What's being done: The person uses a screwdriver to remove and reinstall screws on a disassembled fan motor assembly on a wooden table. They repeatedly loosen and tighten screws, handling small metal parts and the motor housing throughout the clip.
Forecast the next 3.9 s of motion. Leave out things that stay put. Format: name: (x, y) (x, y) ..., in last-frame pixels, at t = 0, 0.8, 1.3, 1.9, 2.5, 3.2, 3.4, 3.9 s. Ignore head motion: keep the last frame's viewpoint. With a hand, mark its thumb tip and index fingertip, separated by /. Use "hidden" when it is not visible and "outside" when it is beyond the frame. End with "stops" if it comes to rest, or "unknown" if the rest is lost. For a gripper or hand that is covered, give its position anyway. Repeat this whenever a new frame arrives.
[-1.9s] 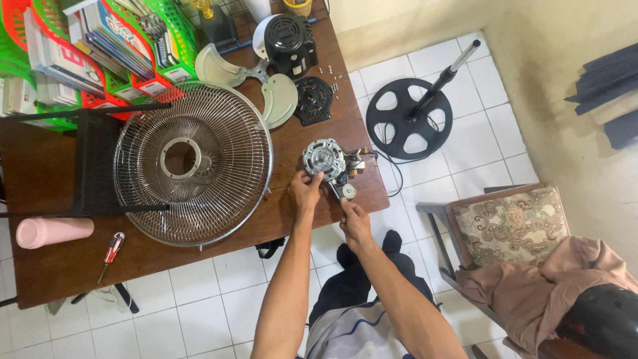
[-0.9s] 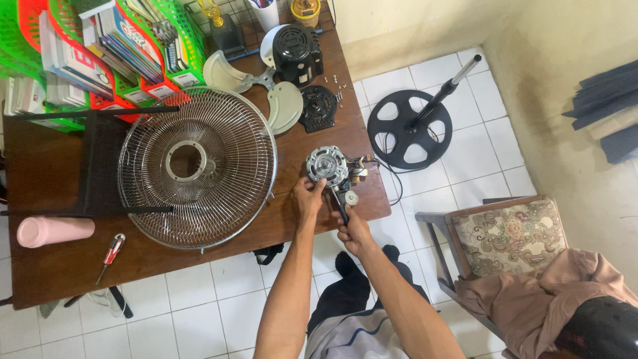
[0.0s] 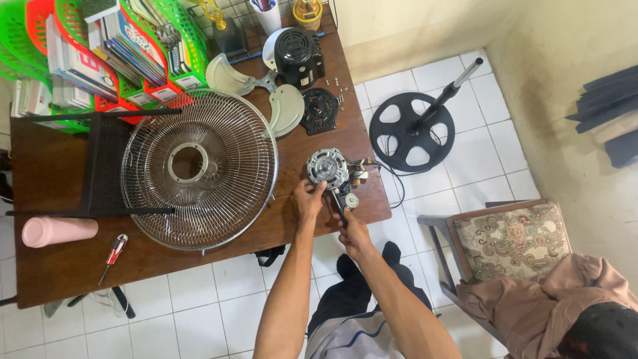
black-handled screwdriver: (341, 210) (341, 207) (342, 209) (340, 208) (341, 209) (372, 211) (390, 219) (421, 223)
small metal screw: hidden hidden hidden hidden (333, 193) (352, 185) (369, 191) (403, 194)
left hand: (325, 182)/(313, 181) (325, 182)/(314, 181) (315, 189)/(313, 187) (332, 191)/(332, 193) (332, 192)/(332, 193) (347, 189)/(354, 186) (363, 195)/(373, 195) (402, 199)/(409, 192)
right hand: (347, 209)/(337, 217) (344, 209)/(341, 216) (347, 209)/(340, 214) (342, 209)/(339, 214) (343, 212)/(341, 214) (375, 218)/(367, 211) (396, 227)/(386, 217) (433, 232)/(417, 226)

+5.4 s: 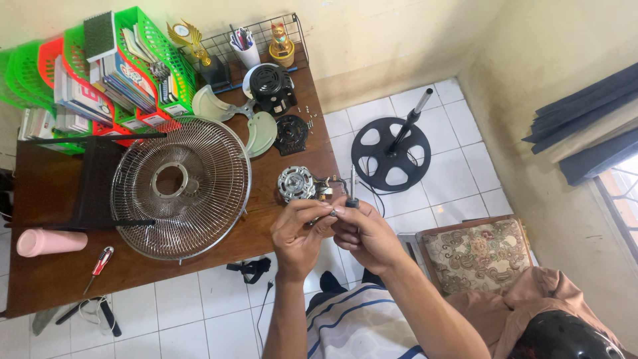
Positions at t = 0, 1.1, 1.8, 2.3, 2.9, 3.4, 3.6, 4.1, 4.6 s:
black-handled screwdriver: (352, 201) (353, 208) (348, 215) (351, 204) (352, 206) (350, 215) (348, 219) (357, 211) (368, 212)
small metal screw: (332, 210) (317, 213) (320, 211) (322, 210) (322, 210) (317, 215) (317, 216) (329, 215) (339, 215)
left hand: (335, 218)/(329, 207) (314, 214)/(320, 210) (317, 215)/(321, 213) (323, 217)/(318, 214) (322, 215)/(320, 206) (317, 221)/(319, 214) (316, 221)/(320, 216) (328, 222)/(333, 215) (340, 228)/(337, 211)
right hand: (340, 208)/(338, 214) (331, 216)/(328, 216) (325, 217)/(326, 208) (330, 209)/(325, 212) (331, 211)/(326, 214) (324, 219)/(320, 211) (325, 224)/(322, 216) (334, 221)/(332, 215) (342, 220)/(343, 214)

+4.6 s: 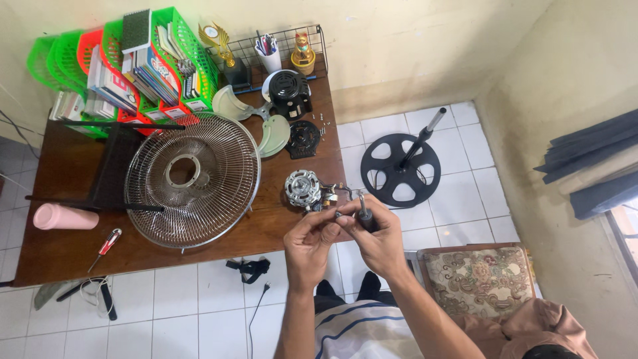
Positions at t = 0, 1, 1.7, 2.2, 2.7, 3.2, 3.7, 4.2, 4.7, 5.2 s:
black-handled screwdriver: (365, 214) (365, 224) (357, 228) (351, 221) (335, 221) (322, 217) (311, 218) (286, 226) (307, 219) (342, 205)
small metal screw: (337, 214) (341, 226) (335, 222) (327, 225) (310, 228) (301, 222) (281, 215) (257, 220) (279, 222) (317, 208)
left hand: (337, 227)/(336, 211) (338, 222)/(344, 220) (329, 221)/(339, 225) (324, 234)/(322, 220) (310, 233)/(307, 221) (301, 229)/(299, 218) (280, 221)/(275, 212) (260, 224)/(254, 215) (275, 226)/(270, 217) (314, 215)/(311, 204)
right hand: (340, 219)/(341, 214) (346, 229)/(346, 220) (339, 228)/(340, 220) (335, 229)/(328, 227) (320, 228)/(314, 229) (311, 220)/(301, 223) (289, 221)/(287, 217) (258, 232)/(262, 221) (285, 224)/(285, 223) (325, 213)/(320, 211)

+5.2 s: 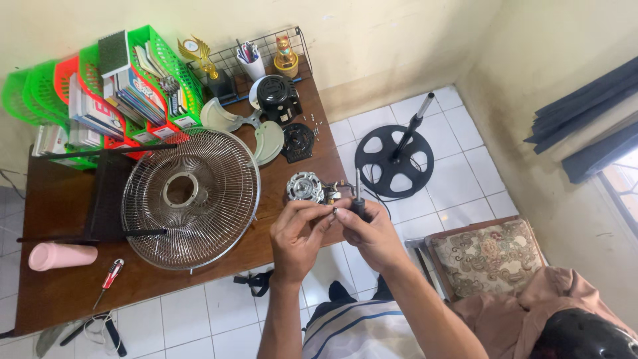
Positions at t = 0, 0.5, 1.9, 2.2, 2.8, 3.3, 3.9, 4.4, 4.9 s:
black-handled screwdriver: (358, 202) (375, 179) (403, 161) (406, 154) (402, 150) (408, 145) (406, 146) (407, 141) (405, 141)
small metal screw: (334, 209) (355, 189) (376, 165) (378, 159) (381, 156) stops
left hand: (333, 217)/(329, 207) (356, 193)/(351, 179) (366, 163)/(377, 165) (369, 162)/(376, 161) (385, 161)/(379, 155) (381, 158)/(375, 156) (377, 150)/(381, 155) (381, 152)/(381, 156) (387, 157)/(380, 149)
right hand: (342, 213)/(336, 212) (362, 187)/(357, 194) (381, 171)/(376, 160) (382, 163)/(380, 156) (385, 156)/(382, 163) (389, 156)/(384, 148) (386, 157)/(385, 151) (389, 151)/(383, 154) (393, 150)/(385, 159)

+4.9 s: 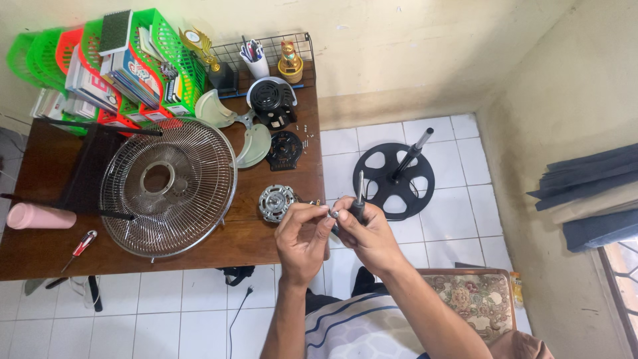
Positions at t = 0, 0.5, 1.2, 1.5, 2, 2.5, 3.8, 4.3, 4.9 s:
black-handled screwdriver: (359, 204) (361, 206) (344, 216) (333, 209) (305, 209) (294, 214) (302, 161) (301, 148) (297, 148)
small metal screw: (332, 212) (332, 210) (316, 212) (307, 214) (287, 217) (277, 218) hidden hidden hidden
left hand: (332, 219)/(326, 210) (329, 215)/(328, 207) (312, 215)/(323, 215) (300, 217)/(309, 214) (286, 224)/(280, 212) (274, 224)/(270, 214) (272, 163)/(273, 158) (288, 154)/(287, 149) (289, 153)/(289, 148)
right hand: (342, 212)/(335, 217) (341, 213)/(337, 215) (324, 222)/(321, 214) (314, 214)/(313, 216) (296, 215)/(289, 217) (286, 220)/(279, 226) (292, 162)/(297, 161) (297, 151)/(300, 148) (294, 150)/(296, 147)

